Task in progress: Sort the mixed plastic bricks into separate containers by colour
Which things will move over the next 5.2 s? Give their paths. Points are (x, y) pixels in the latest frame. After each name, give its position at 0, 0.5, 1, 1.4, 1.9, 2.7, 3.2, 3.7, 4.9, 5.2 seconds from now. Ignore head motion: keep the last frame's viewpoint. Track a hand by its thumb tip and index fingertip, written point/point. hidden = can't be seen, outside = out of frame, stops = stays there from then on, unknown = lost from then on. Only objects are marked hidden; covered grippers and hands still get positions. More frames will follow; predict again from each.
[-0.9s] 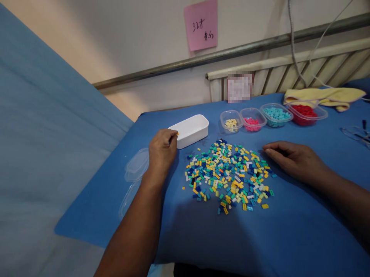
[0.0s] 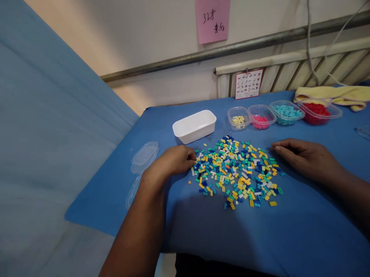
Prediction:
left hand: (192, 163)/(195, 166) (201, 157)/(207, 157) (197, 155)/(201, 157) (199, 156)/(202, 158) (197, 156)/(202, 157) (202, 159)/(207, 160) (205, 160)/(208, 160) (207, 160)/(208, 163) (184, 132)/(183, 130) (188, 135)/(189, 135)

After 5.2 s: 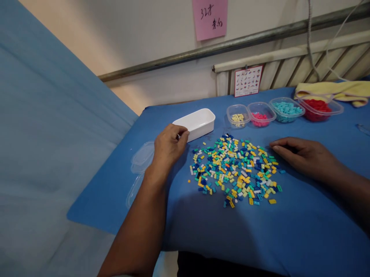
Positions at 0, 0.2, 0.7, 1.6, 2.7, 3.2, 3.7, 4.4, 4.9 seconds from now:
yellow brick: hidden hidden hidden hidden (200, 166) (191, 129) (199, 143) stops
left hand: (187, 134)/(188, 134) (197, 154)/(198, 157) (190, 175)/(190, 180) (201, 185)/(206, 177) (200, 170)/(200, 171) (188, 131)/(189, 127) (188, 179)/(187, 180) (208, 186)/(211, 191) (212, 188)/(211, 195)

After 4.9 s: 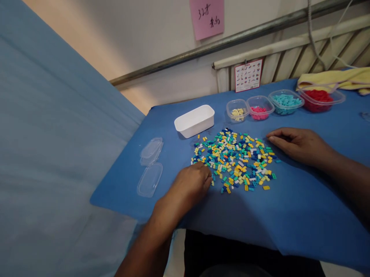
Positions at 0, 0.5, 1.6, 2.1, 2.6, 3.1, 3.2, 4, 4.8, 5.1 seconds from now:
left hand: (210, 177)/(209, 183) (208, 174)/(212, 179) (192, 122)/(194, 119) (204, 140)/(205, 144) (201, 139)/(207, 139) (193, 132)/(197, 130) (199, 146)/(203, 147) (201, 158)/(205, 157) (210, 157)/(213, 159) (215, 156)/(215, 161)

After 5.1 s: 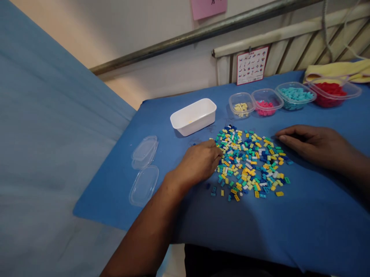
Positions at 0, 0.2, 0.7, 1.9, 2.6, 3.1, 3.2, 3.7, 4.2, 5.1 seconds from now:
left hand: (219, 157)/(219, 162) (218, 160)/(218, 164) (192, 127)/(194, 126) (210, 153)/(216, 150) (216, 152)/(217, 153) (227, 163)/(229, 164) (229, 166)/(231, 168) (227, 161)/(232, 162) (225, 162)/(228, 165) (189, 122)/(189, 123)

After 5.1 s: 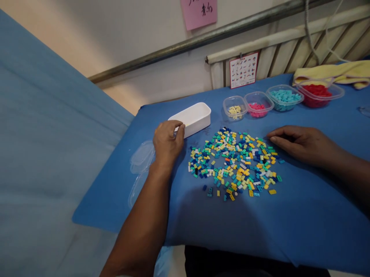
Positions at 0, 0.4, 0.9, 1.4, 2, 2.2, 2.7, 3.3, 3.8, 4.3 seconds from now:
left hand: (185, 127)/(185, 127) (218, 140)/(220, 141) (222, 137)/(224, 140) (222, 130)/(215, 137) (178, 112)/(177, 112) (185, 120)/(186, 118) (217, 138)/(219, 138) (230, 143)/(234, 143) (190, 121)/(192, 118) (290, 235)/(279, 233)

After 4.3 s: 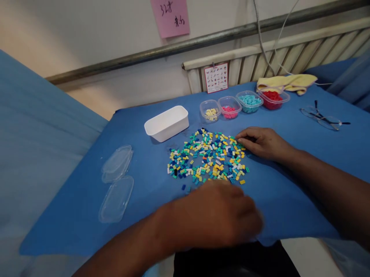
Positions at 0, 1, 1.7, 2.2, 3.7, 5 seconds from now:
left hand: (252, 219)/(246, 219) (205, 167)/(206, 169) (205, 166)/(212, 165) (217, 160)/(217, 159) (156, 130)/(155, 121) (190, 169)/(193, 172)
right hand: (240, 141)/(235, 141) (218, 171)/(214, 171) (220, 167)/(217, 168) (220, 162)/(218, 160) (231, 147)/(226, 143) (229, 156)/(224, 154)

